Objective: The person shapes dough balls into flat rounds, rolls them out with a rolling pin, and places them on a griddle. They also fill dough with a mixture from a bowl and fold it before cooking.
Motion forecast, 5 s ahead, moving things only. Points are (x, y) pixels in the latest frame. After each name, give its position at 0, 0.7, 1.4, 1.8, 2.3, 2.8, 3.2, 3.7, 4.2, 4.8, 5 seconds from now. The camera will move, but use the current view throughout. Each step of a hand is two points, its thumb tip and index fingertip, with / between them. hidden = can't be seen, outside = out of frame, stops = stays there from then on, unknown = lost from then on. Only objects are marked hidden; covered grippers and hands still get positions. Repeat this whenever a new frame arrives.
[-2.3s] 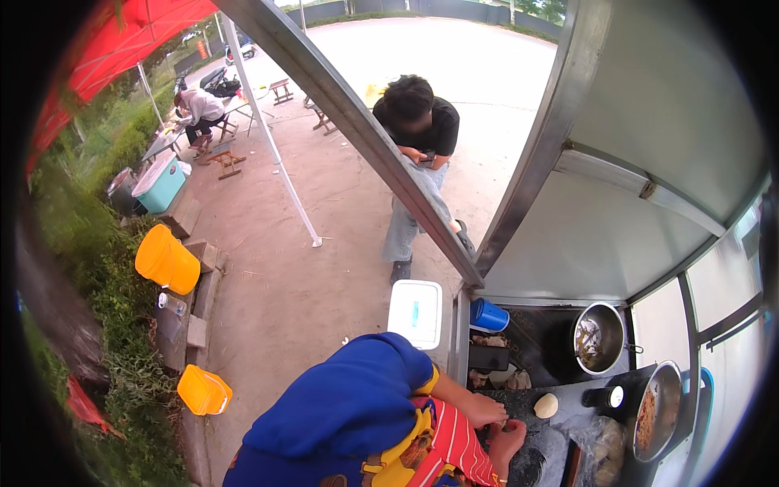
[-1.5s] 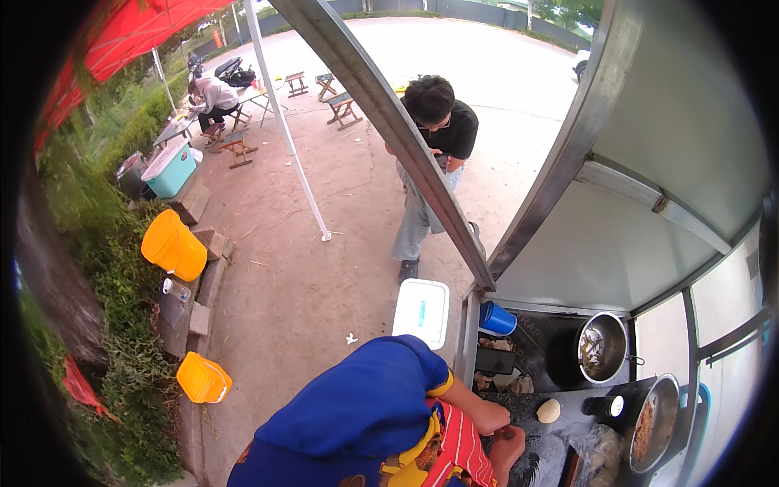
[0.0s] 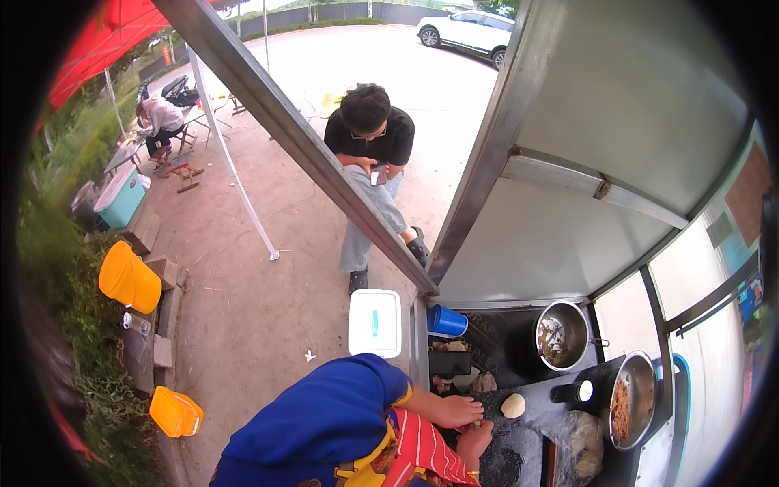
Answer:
white dough ball: hidden hidden hidden hidden (480, 411) (547, 389) stops
left hand: (459, 431)/(479, 417) (465, 428)/(486, 409) (458, 413)/(481, 401) (452, 412)/(475, 404) (467, 403)/(481, 403) (538, 407)/(547, 405) (553, 432)/(577, 424) (550, 427)/(576, 426) (544, 428)/(564, 425) (496, 427)/(489, 433) (459, 435)/(468, 426)
right hand: (472, 419)/(477, 423) (471, 418)/(479, 415) (468, 414)/(474, 413) (465, 411)/(472, 411) (472, 413)/(495, 405) (556, 467)/(557, 469) (579, 445)/(588, 446) (577, 443)/(583, 443) (572, 439)/(574, 438) (474, 437)/(486, 434) (461, 435)/(472, 427)

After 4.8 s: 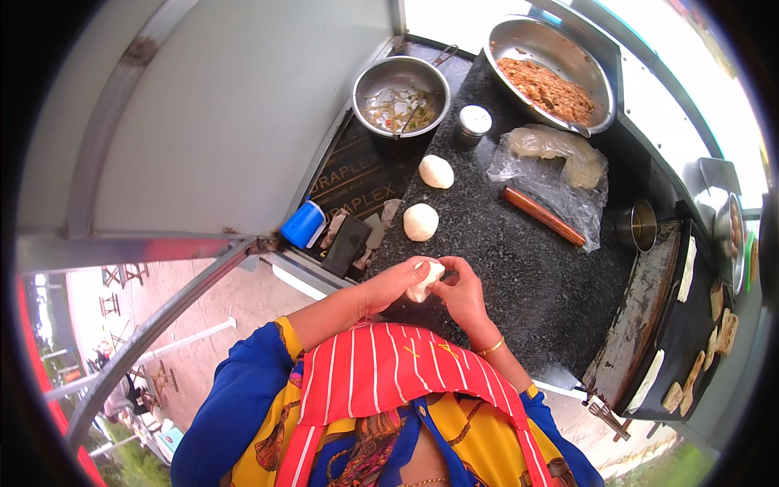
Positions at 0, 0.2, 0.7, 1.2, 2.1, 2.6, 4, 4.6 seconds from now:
left hand: (429, 264)/(439, 264) (415, 300)/(415, 280) (405, 300)/(395, 284) (409, 293)/(415, 269) (414, 271)/(407, 254) (410, 267)/(408, 250) (421, 270)/(413, 233) (421, 270)/(413, 255)
right hand: (429, 286)/(438, 266) (420, 294)/(422, 274) (405, 292)/(409, 283) (424, 274)/(431, 268) (407, 260)/(409, 254) (408, 257)/(416, 253) (415, 259)/(415, 252) (413, 264)/(418, 257)

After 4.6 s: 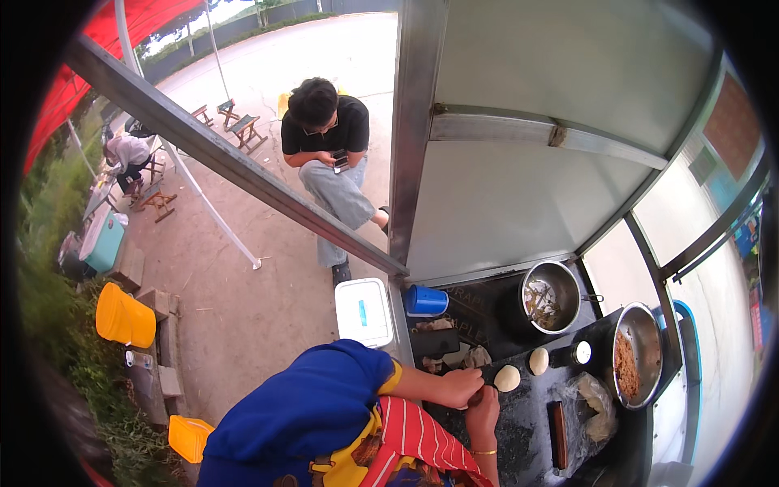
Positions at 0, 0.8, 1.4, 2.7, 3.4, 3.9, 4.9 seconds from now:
left hand: (466, 403)/(473, 390) (476, 395)/(499, 370) (463, 402)/(486, 378) (465, 383)/(486, 374) (529, 396)/(543, 392) (548, 400)/(565, 388) (560, 389)/(581, 368)
right hand: (471, 396)/(479, 395) (481, 385)/(489, 383) (470, 393)/(479, 391) (476, 387)/(484, 384) (533, 424)/(534, 424) (575, 390)/(584, 385) (568, 393)/(574, 395)

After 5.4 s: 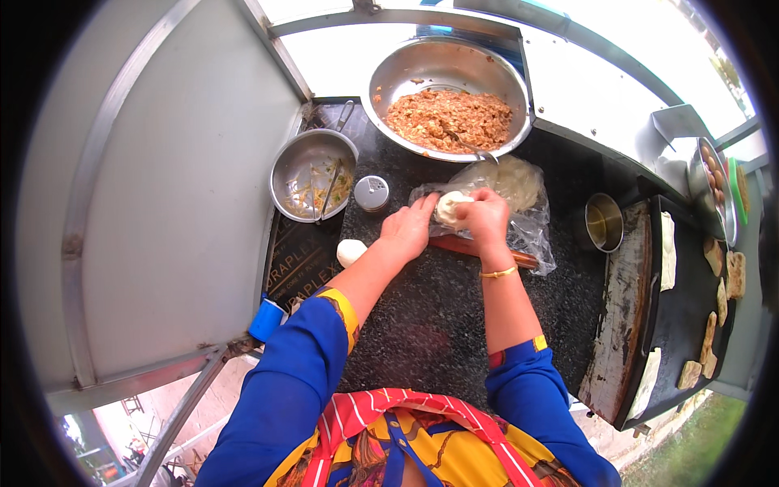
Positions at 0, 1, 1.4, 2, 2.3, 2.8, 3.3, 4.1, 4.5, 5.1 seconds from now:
white dough ball: (453, 209) (372, 357) hidden hidden hidden (360, 368) (358, 361) (359, 368) (356, 369) hidden
left hand: (423, 222)/(435, 198) (372, 365)/(365, 336) (371, 371)/(354, 339) (361, 360)/(356, 336) (360, 372)/(352, 343) (352, 374)/(354, 351) (352, 368)/(352, 345) (354, 374)/(350, 349) (353, 377)/(349, 351) (355, 334)/(343, 310)
right hand: (461, 209)/(469, 207) (373, 359)/(379, 345) (361, 361)/(363, 356) (366, 352)/(369, 343) (359, 366)/(362, 356) (358, 365)/(362, 356) (362, 360)/(363, 351) (360, 366)/(358, 353) (363, 370)/(358, 361) (349, 340)/(348, 333)

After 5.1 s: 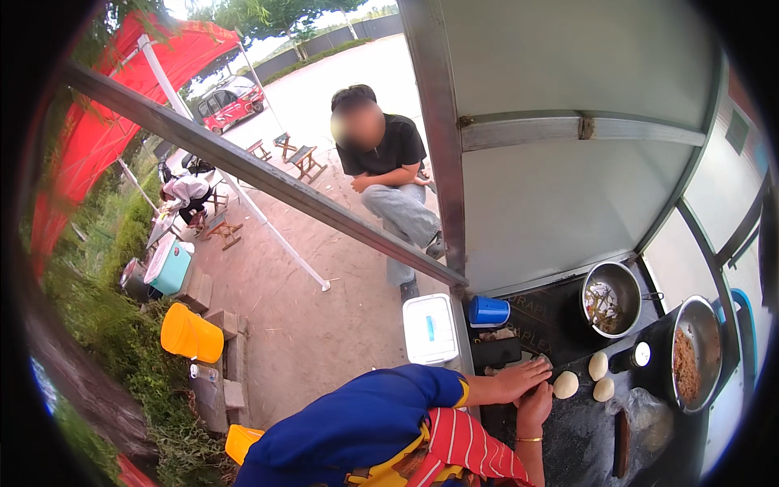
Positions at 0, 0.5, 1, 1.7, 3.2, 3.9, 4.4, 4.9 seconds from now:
white dough ball: hidden hidden hidden hidden (572, 402) (639, 420) (636, 389) (636, 389)
clear plastic bag of dough: (635, 432) (635, 432) (635, 432) (635, 432) (635, 432) (654, 434) (648, 425) (645, 425)
left hand: (523, 391)/(542, 375) (523, 407)/(538, 391) (519, 420)/(537, 404) (532, 403)/(552, 382) (559, 407)/(578, 391) (655, 376)/(659, 378) (609, 390)/(613, 394) (566, 361)/(574, 344)
right hand: (525, 391)/(532, 387) (530, 399)/(539, 393) (533, 410)/(541, 406) (535, 397)/(542, 396) (563, 406)/(589, 394) (631, 414)/(637, 409) (635, 427)/(645, 428) (598, 475)/(609, 471)

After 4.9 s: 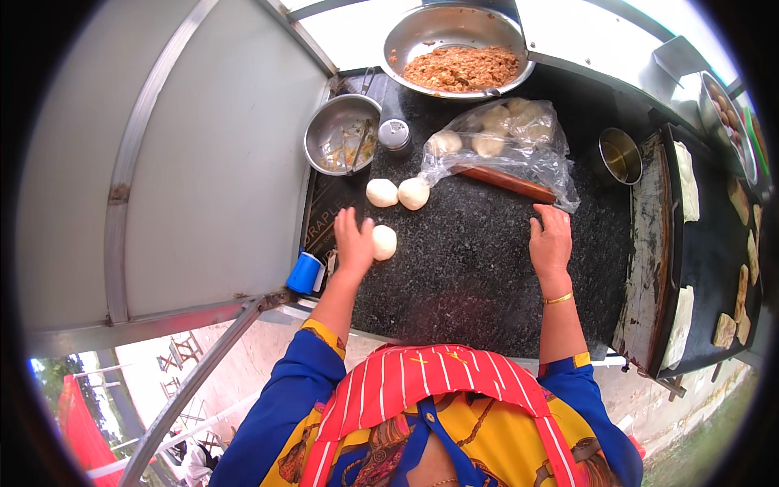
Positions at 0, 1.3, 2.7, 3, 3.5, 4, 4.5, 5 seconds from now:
white dough ball: (381, 192) (381, 192) (392, 190) (388, 206) (554, 176) (572, 249) (479, 286) hidden
white dough ball: (414, 192) (414, 192) (537, 159) (532, 160) (578, 187) (557, 170) stops
clear plastic bag of dough: (502, 144) (500, 138) (503, 141) (500, 138) (510, 141) (522, 146) stops
left hand: (370, 223)/(358, 208) (447, 171)/(449, 164) (403, 203)/(399, 184) (403, 219)/(389, 198) (555, 188)/(542, 171) (500, 153)/(515, 137) (466, 225)/(492, 235) (433, 240)/(487, 258)
right hand: (534, 222)/(537, 208) (514, 165)/(524, 138) (539, 161)/(552, 154) (532, 168)/(542, 153) (589, 192)/(598, 185) (577, 266)/(576, 241) (491, 290)/(494, 270) (425, 293)/(454, 250)

